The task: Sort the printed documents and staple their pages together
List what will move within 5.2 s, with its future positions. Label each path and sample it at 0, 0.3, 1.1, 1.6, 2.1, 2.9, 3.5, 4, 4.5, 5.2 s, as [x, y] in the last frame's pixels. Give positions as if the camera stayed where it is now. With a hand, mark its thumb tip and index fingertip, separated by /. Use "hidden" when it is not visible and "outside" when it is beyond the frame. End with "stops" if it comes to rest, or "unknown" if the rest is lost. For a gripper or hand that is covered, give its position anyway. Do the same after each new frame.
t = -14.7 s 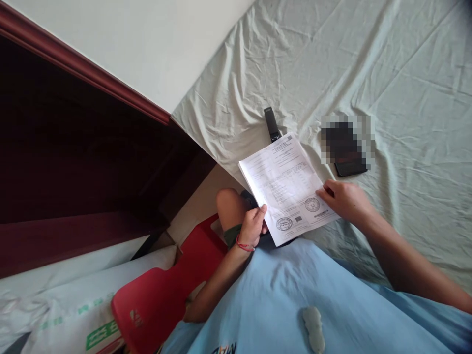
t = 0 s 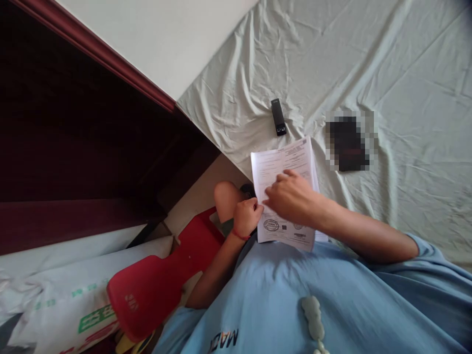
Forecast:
left hand: [260, 204]/[255, 211] [260, 204]/[255, 211] [262, 200]/[271, 205] [256, 199]/[269, 200] [250, 199]/[275, 198] [263, 207]/[269, 211] [264, 207]/[277, 212] [264, 207]/[277, 213] [268, 213]/[280, 220] [256, 157]/[258, 166]
right hand: [265, 199]/[273, 201] [285, 162]/[286, 163] [260, 167]/[255, 168] [260, 167]/[253, 166] [260, 167]/[254, 167] [261, 166]/[254, 164] [262, 161]/[257, 157] [263, 161]/[257, 157] [261, 150]/[262, 154] [261, 146]/[264, 154]

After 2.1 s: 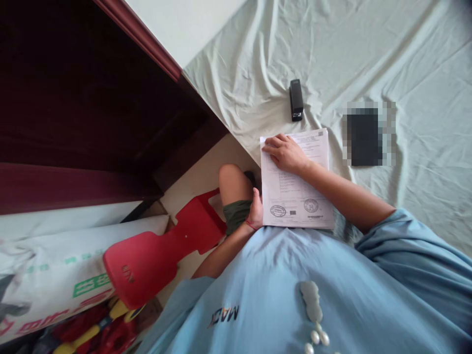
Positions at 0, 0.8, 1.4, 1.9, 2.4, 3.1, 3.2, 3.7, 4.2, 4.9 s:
stack of printed documents: [296, 181] [296, 183] [298, 183] [298, 183] [298, 185] [300, 182] [301, 183] [304, 185] stops
left hand: [255, 185]/[279, 187] [269, 194]/[273, 199] [271, 195]/[280, 201] [271, 194]/[281, 202] [275, 201]/[283, 209] [269, 141]/[269, 152] [269, 140]/[270, 152] [270, 147]/[272, 157] [274, 146]/[274, 156] [270, 146]/[273, 155]
right hand: [270, 153]/[262, 153] [270, 152]/[262, 150] [273, 147]/[266, 143] [273, 148]/[266, 143] [273, 135]/[272, 140] [275, 130]/[277, 139] [276, 130]/[276, 138] [272, 137]/[265, 137] [274, 138]/[267, 139] [269, 137]/[264, 142]

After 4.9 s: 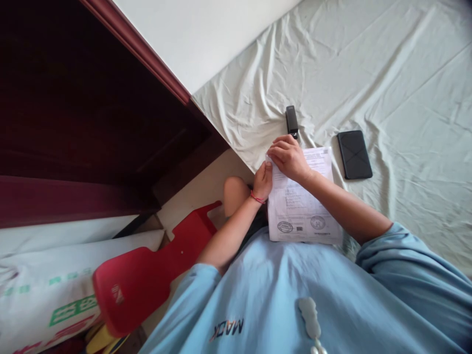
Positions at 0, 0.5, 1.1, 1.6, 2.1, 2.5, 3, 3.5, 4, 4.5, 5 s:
stack of printed documents: [302, 197] [302, 196] [304, 198] [306, 197] [304, 197] [311, 190] [307, 198] [311, 185] [305, 190] stops
black stapler: [292, 122] [292, 122] [292, 122] [292, 122] [292, 122] [292, 122] [292, 122] [292, 122] [291, 126] [286, 128] [284, 129]
left hand: [270, 162]/[273, 170] [270, 161]/[274, 167] [271, 153]/[276, 161] [279, 154]/[281, 163] [279, 155]/[280, 165] [285, 179]/[283, 191] [287, 181]/[288, 190] [291, 169]/[290, 179] [286, 171]/[285, 183] stops
right hand: [269, 153]/[264, 158] [270, 155]/[262, 151] [280, 149]/[281, 157] [284, 150]/[274, 150] [283, 148]/[282, 155] [297, 139]/[294, 145] [300, 147]/[297, 152] [302, 126]/[299, 128] [281, 119]/[286, 109] [279, 122]/[285, 112] [278, 124]/[283, 115]

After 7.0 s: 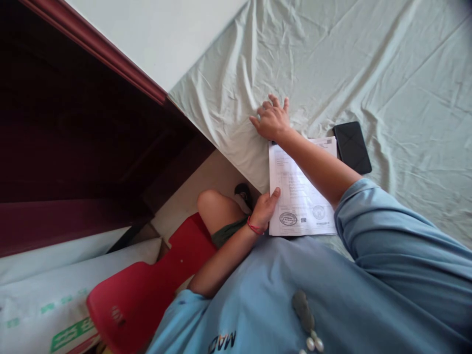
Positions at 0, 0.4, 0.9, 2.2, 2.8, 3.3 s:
stack of printed documents: [302, 188] [302, 187] [303, 188] [282, 198] [291, 179] [293, 174]
black stapler: [274, 142] [273, 140] [272, 139] [276, 126] stops
left hand: [281, 187]/[287, 194] [280, 198]/[283, 204] [279, 203]/[281, 213] [258, 220]/[269, 222] [274, 211]/[281, 210] [273, 213]/[274, 209]
right hand: [251, 113]/[256, 114] [252, 115]/[257, 115] [251, 114]/[254, 114] [303, 185]/[307, 182] [312, 169]/[314, 172] [316, 169]/[317, 172]

